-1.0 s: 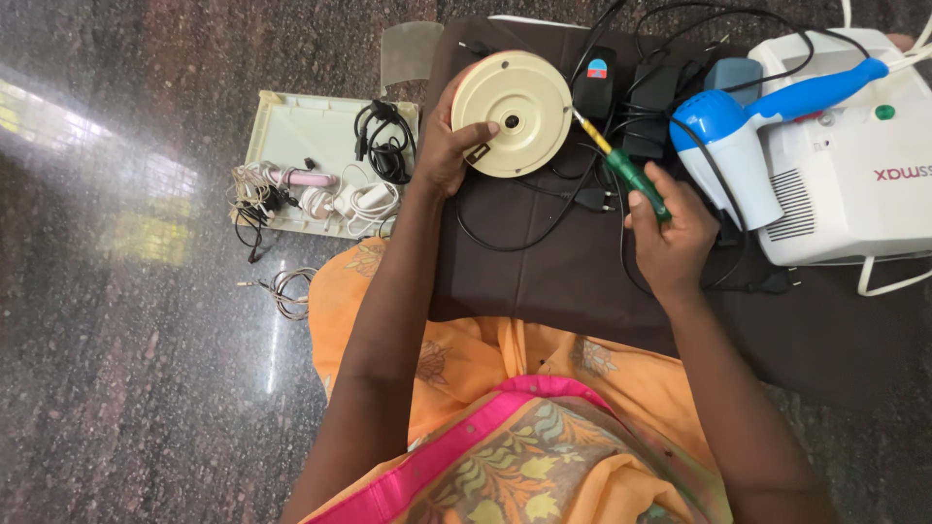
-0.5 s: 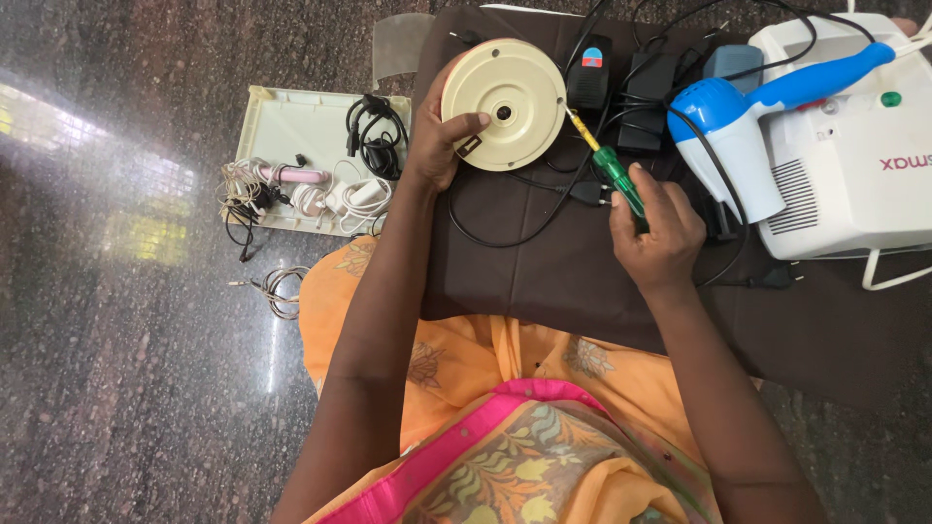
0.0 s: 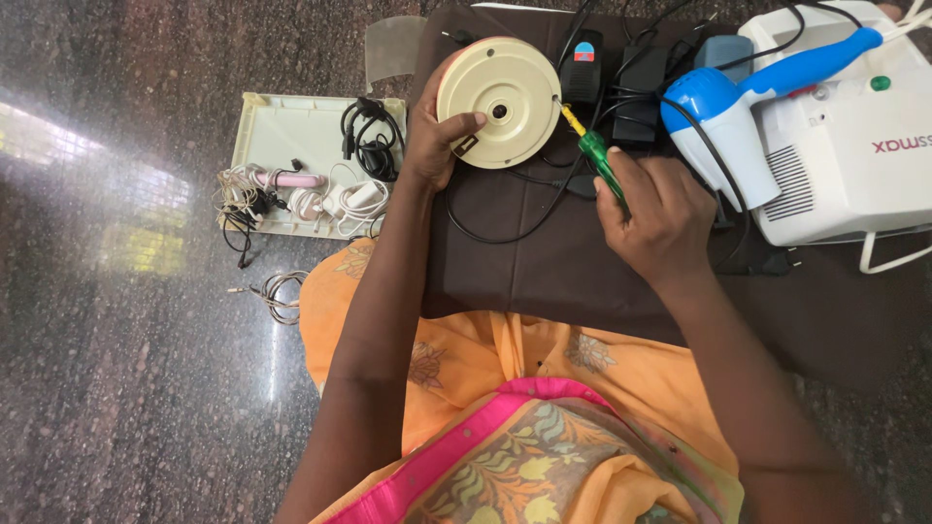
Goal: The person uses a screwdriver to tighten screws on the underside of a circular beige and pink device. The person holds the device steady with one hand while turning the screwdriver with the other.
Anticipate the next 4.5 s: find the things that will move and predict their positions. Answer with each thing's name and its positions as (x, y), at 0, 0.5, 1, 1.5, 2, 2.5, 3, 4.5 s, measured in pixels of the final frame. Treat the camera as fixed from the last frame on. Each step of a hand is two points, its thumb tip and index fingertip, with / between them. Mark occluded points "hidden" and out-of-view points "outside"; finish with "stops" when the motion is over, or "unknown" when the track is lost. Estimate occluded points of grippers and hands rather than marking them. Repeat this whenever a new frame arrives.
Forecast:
green and yellow screwdriver: (596, 150) (602, 148) (604, 123) (604, 141) (595, 172) (589, 158) (576, 110) (569, 74)
right hand: (605, 179)/(620, 156) (605, 180)/(629, 148) (613, 132)/(634, 121) (606, 163)/(624, 139) (616, 180)/(590, 192) (606, 182)/(609, 156) (594, 134)/(596, 102) (576, 91)/(572, 55)

